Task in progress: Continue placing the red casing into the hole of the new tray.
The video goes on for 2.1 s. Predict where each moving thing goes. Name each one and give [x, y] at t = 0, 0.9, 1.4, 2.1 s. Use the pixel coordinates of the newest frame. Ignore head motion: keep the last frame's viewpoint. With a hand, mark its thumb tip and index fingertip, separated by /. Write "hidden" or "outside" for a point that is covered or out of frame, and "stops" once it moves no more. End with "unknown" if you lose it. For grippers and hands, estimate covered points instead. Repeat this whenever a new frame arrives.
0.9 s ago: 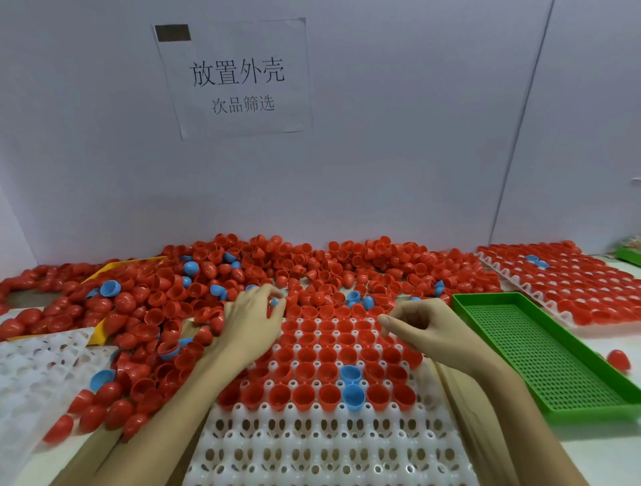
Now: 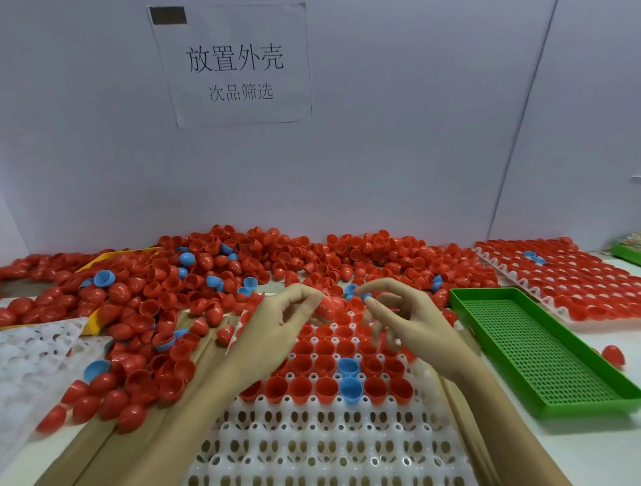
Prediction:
red plastic half-shell casing: [329, 307] [327, 328] [417, 348] [417, 367]
left hand: [319, 297]/[332, 306] [339, 345]/[341, 300] [293, 316]/[288, 292] [283, 319]/[279, 301]
right hand: [366, 300]/[355, 296] [341, 322]/[335, 317] [422, 348]/[416, 348] [411, 377]/[409, 367]

